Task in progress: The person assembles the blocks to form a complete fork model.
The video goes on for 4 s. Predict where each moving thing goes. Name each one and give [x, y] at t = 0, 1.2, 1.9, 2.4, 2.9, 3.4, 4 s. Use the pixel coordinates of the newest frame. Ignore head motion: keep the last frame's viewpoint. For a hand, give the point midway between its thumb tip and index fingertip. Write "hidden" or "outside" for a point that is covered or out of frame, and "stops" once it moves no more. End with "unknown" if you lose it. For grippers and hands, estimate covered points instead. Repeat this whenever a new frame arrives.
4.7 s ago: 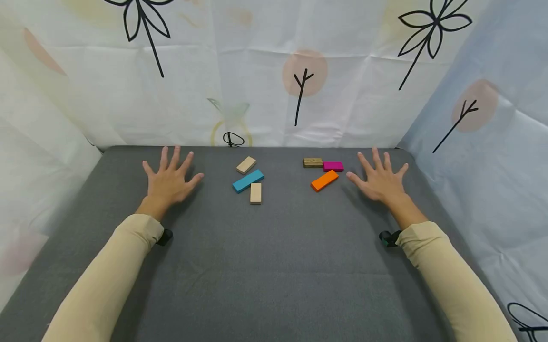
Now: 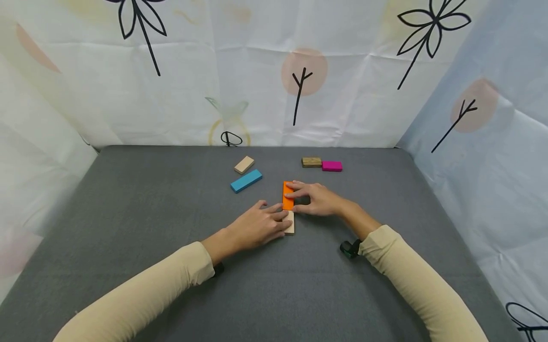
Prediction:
left hand: [286, 230] [284, 233] [283, 234] [283, 234] [260, 203] [243, 194] [246, 194]

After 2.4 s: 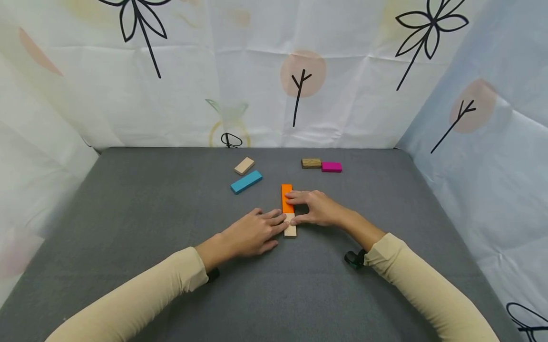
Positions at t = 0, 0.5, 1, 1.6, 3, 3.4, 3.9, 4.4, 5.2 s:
long blue block: [247, 181] [247, 181] [247, 181] [255, 182] [269, 179] [276, 180] [282, 180] stops
left hand: [283, 235] [260, 204] [243, 195] [246, 195] [259, 191] [265, 191] [271, 192] stops

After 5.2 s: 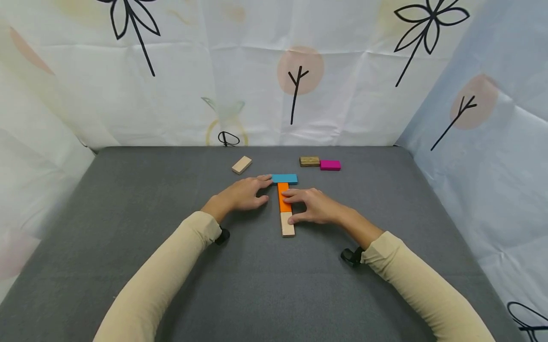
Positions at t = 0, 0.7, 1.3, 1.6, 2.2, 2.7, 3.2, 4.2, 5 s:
plain light wooden block: [241, 164] [241, 164] [241, 164] [241, 164] [241, 164] [245, 166] [250, 167] [251, 166] [261, 165]
left hand: [270, 188] [270, 188] [270, 187] [270, 188] [248, 171] [240, 173] [244, 171] [247, 169] [258, 168]

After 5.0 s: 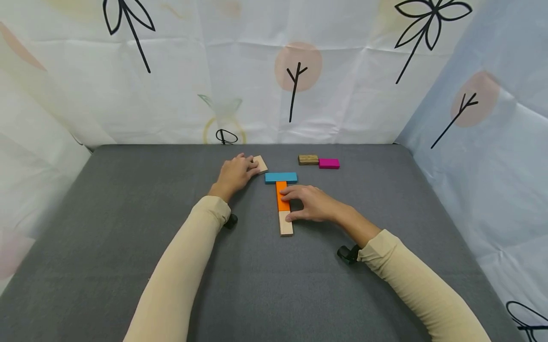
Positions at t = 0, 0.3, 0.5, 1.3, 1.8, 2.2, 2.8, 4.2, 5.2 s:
left hand: [257, 166] [259, 166] [260, 166] [262, 166] [263, 166] [263, 167] [263, 167] [276, 194] [274, 193]

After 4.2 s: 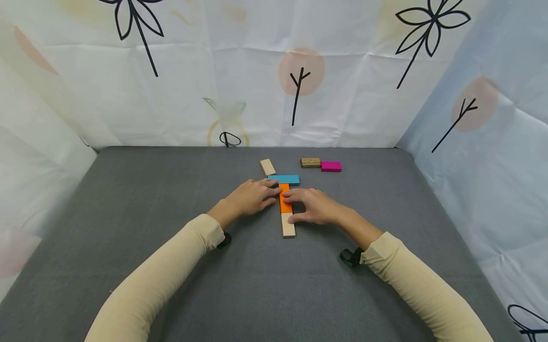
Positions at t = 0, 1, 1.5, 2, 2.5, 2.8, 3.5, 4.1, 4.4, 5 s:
dark brown wood-grain block: [311, 162] [309, 161] [307, 161] [297, 162] [293, 163] [289, 164] [286, 166] stops
right hand: [284, 211] [306, 168] [304, 169] [298, 169] [294, 163] [291, 165] [288, 165] stops

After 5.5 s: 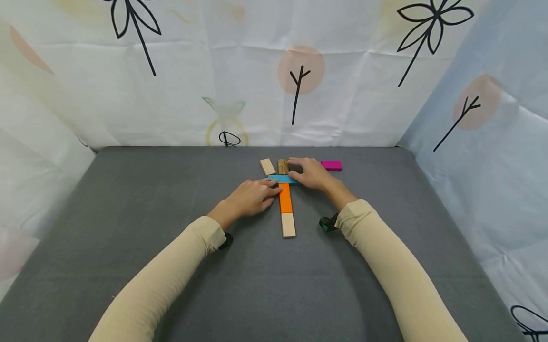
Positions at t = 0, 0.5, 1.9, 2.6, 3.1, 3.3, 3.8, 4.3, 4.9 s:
magenta block: [331, 165] [330, 167] [315, 165] [307, 167] [306, 168] [306, 167] [302, 166] [299, 165] hidden
right hand: [287, 167] [325, 166] [318, 165] [309, 168] [309, 165] [308, 165] [304, 164] [300, 165] unknown

